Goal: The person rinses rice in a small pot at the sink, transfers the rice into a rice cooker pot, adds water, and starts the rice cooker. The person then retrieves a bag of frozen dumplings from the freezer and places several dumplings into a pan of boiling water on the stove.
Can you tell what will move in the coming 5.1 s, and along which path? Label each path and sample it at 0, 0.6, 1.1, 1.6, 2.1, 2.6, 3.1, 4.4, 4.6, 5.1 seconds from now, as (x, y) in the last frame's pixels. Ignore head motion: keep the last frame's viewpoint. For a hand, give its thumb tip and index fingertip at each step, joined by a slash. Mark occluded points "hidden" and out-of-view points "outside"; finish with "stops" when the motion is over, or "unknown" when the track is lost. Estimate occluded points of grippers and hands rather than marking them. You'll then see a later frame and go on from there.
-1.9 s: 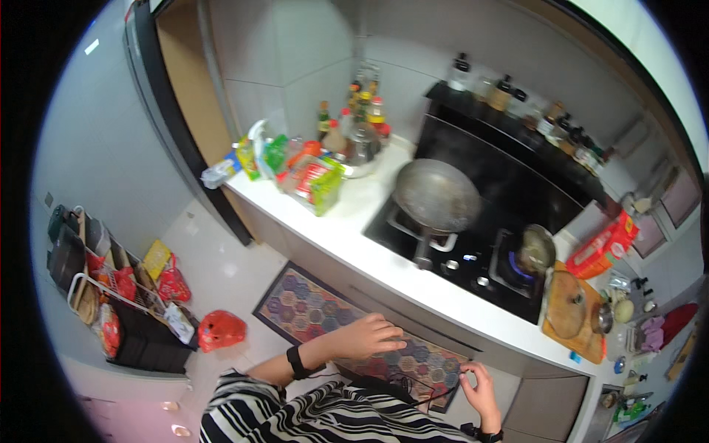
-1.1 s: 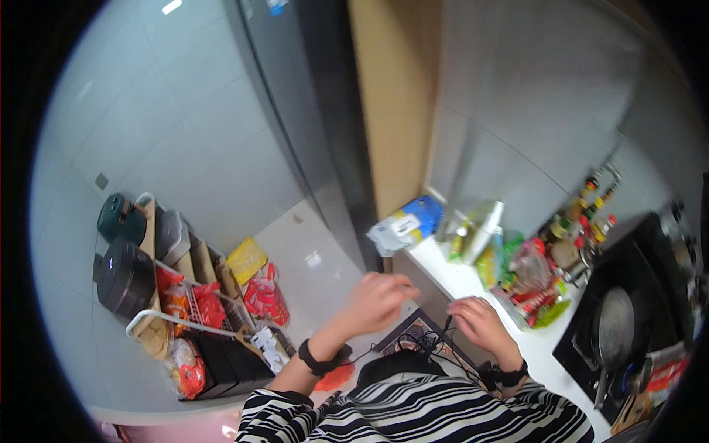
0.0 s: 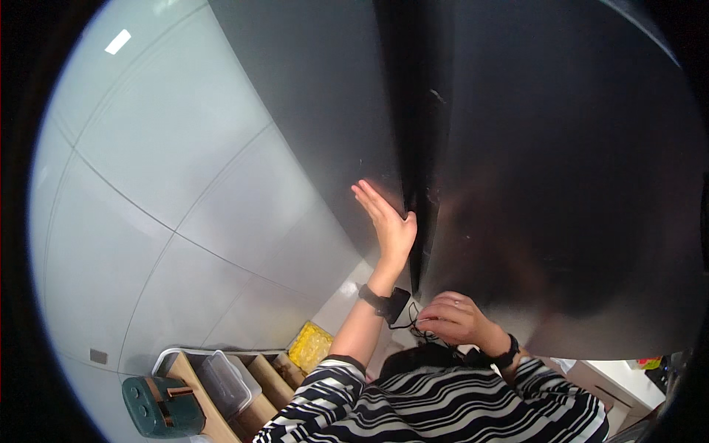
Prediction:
dark narrow freezer door: (327, 122) (203, 167) (208, 185) (229, 175) (231, 188) (227, 183) (227, 183) (227, 183) (236, 186) (243, 173)
clear zip bag of dumplings: hidden (401, 197) (401, 197) (406, 198) (412, 203) (413, 213) (411, 216) (369, 188) (373, 190) (378, 298)
small zip bag of frozen food with blue seal: hidden (321, 229) (321, 229) (321, 229) (321, 229) (316, 228) (300, 228) (324, 241) stops
left hand: (406, 212)/(360, 183) (234, 260)/(235, 253) (222, 249)/(225, 246) (218, 264)/(222, 256) (224, 262)/(225, 260) (301, 264)/(294, 249) (266, 230)/(263, 223) (294, 279)/(284, 261) (228, 255)/(224, 249) (235, 253)/(238, 243)
right hand: (431, 328)/(425, 324) (400, 310)/(397, 308) (374, 263)/(363, 233) (400, 214)/(418, 203) (414, 216)/(421, 216) (417, 218)/(426, 219) (419, 215)/(421, 218) (404, 163)/(395, 165) (423, 161)/(405, 163) (494, 285)/(465, 298)

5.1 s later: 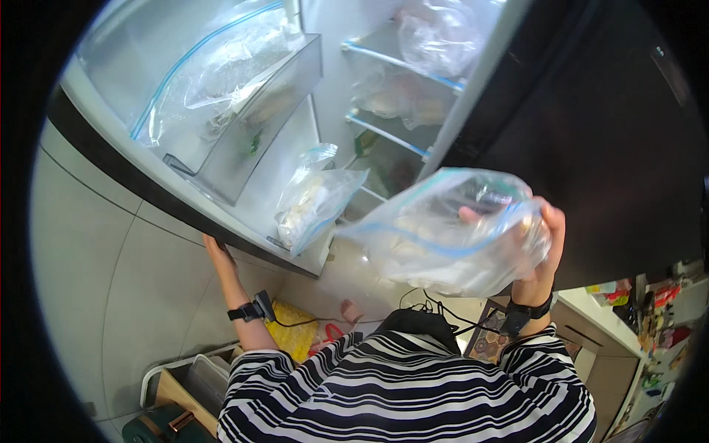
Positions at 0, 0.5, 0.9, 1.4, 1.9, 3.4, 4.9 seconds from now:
dark narrow freezer door: (216, 133) (285, 170) (625, 323) hidden hidden hidden hidden
clear zip bag of dumplings: (449, 235) (557, 388) (589, 387) (630, 342) (620, 351) (620, 339) (624, 337)
left hand: (207, 231)/(207, 220) (365, 282)/(362, 271) (546, 365)/(551, 360) (621, 328)/(620, 339) (623, 339)/(624, 347) (618, 329)/(619, 327) (624, 323)/(625, 326)
right hand: (549, 207)/(532, 219) (575, 398)/(567, 395) (617, 402)/(608, 403) (621, 379)/(622, 379) (641, 375)/(647, 368) (631, 346)/(633, 342) (634, 328)/(636, 320)

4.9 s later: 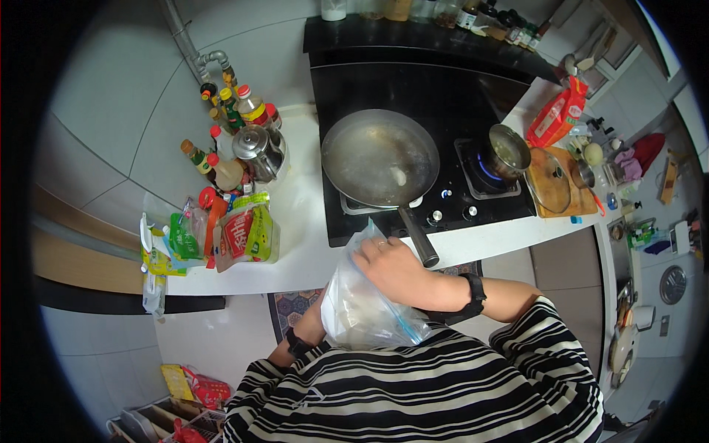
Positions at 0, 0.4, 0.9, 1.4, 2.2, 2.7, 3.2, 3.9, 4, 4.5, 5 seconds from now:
white dumpling: hidden hidden hidden (387, 288) (344, 149) stops
handful of white dumplings: hidden hidden hidden hidden hidden hidden hidden hidden (357, 270) (372, 218) (354, 170)
left hand: (351, 268)/(372, 267) (346, 275)/(365, 276) (349, 277)/(366, 279) (346, 269)/(372, 273) (339, 268)/(367, 273) (347, 284)/(357, 276) (339, 269)/(358, 269) (340, 260)/(367, 269) (338, 259)/(368, 267) (335, 261)/(371, 264) (333, 264)/(368, 266)
right hand: (371, 274)/(365, 253) (374, 276)/(365, 264) (373, 286)/(369, 265) (398, 285)/(397, 269) (401, 300)/(381, 296) (369, 293)/(357, 278) (372, 289)/(370, 274) (368, 288)/(362, 276) (368, 294)/(363, 278) (402, 223)/(400, 213) (378, 165)/(380, 151)

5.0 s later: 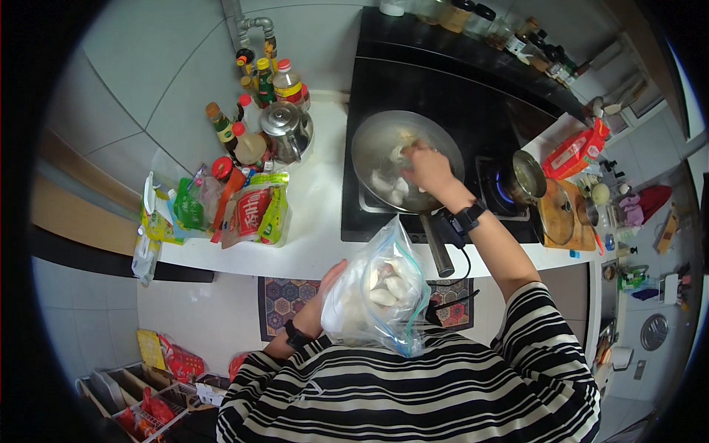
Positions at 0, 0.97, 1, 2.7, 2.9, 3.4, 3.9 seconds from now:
clear zip bag of dumplings: (374, 293) (376, 296) (376, 296) (370, 310) (373, 308) (377, 303) (378, 301)
handful of white dumplings: hidden hidden hidden (390, 311) (391, 311) (403, 315) (415, 311)
left hand: (343, 259)/(378, 266) (355, 257)/(387, 271) (356, 257)/(388, 271) (362, 272)/(376, 280) (361, 289)/(373, 272) (368, 277)/(384, 276) (366, 275)/(381, 276)
right hand: (403, 168)/(407, 155) (381, 302)/(380, 287) (381, 297)/(382, 282) (394, 323)/(378, 310) (392, 321)/(382, 309) (403, 326)/(392, 319) (415, 324)/(403, 313)

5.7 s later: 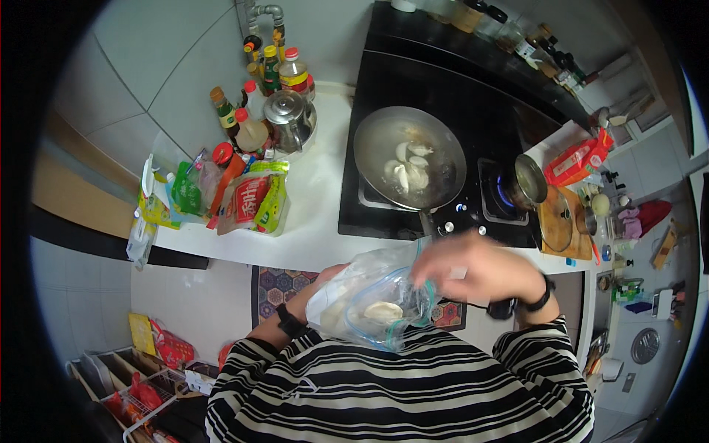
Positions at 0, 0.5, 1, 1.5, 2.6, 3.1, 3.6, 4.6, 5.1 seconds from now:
clear zip bag of dumplings: (371, 297) (371, 300) (369, 298) (367, 302) (370, 298) (368, 299) (362, 303) (309, 404) (158, 378)
white dumpling: hidden hidden hidden hidden (391, 318) (434, 185) hidden hidden hidden
left hand: (356, 273)/(372, 270) (358, 266)/(377, 276) (359, 263)/(377, 273) (361, 266)/(377, 274) (358, 262)/(380, 272) (344, 256)/(370, 267) (353, 277)/(376, 273) (261, 347)/(303, 343) (145, 341)/(167, 335)
right hand: (439, 274)/(422, 271) (383, 318)/(377, 317) (371, 318)/(371, 314) (373, 326)/(365, 308) (405, 328)/(394, 308) (449, 193)/(454, 171) (404, 296)/(405, 279) outside/(312, 430) (137, 403)/(123, 384)

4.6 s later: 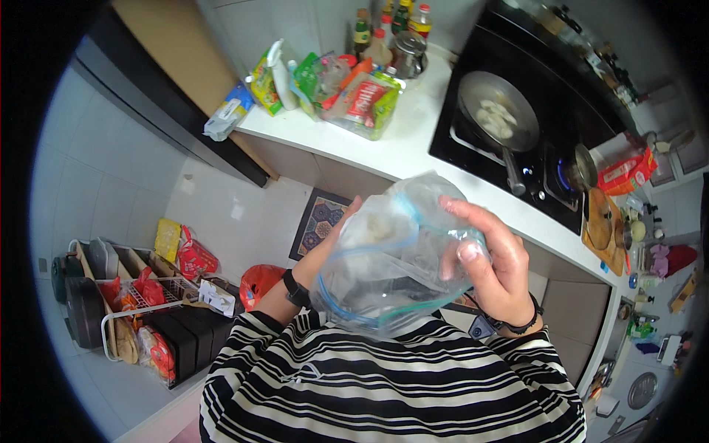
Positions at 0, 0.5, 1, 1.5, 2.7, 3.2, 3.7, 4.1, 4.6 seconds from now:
dark narrow freezer door: (138, 116) (138, 116) (138, 116) (138, 116) (98, 137) (94, 142) (106, 120) (113, 106) (114, 93)
dark wide fridge door with stickers: (161, 111) (161, 111) (161, 111) (161, 111) (161, 111) (161, 111) (161, 111) (165, 31) (143, 37)
clear zip bag of dumplings: (393, 255) (205, 219) (162, 158) (135, 144) (134, 133) (157, 107) (159, 96) (159, 96) hidden
left hand: (351, 200)/(390, 212) (202, 191)/(233, 188) (158, 166)/(169, 154) (126, 148)/(132, 144) (96, 166)/(93, 164) (87, 161)/(90, 161) (91, 156)/(95, 156) (94, 155)/(94, 151) (97, 155)/(97, 152)
right hand: (455, 251)/(443, 208) (174, 209)/(166, 192) (154, 174)/(140, 172) (129, 139)/(129, 133) (132, 130)/(134, 126) (158, 98)/(163, 93) (157, 118)/(162, 109) (167, 119)/(173, 114) (148, 146)/(156, 140)

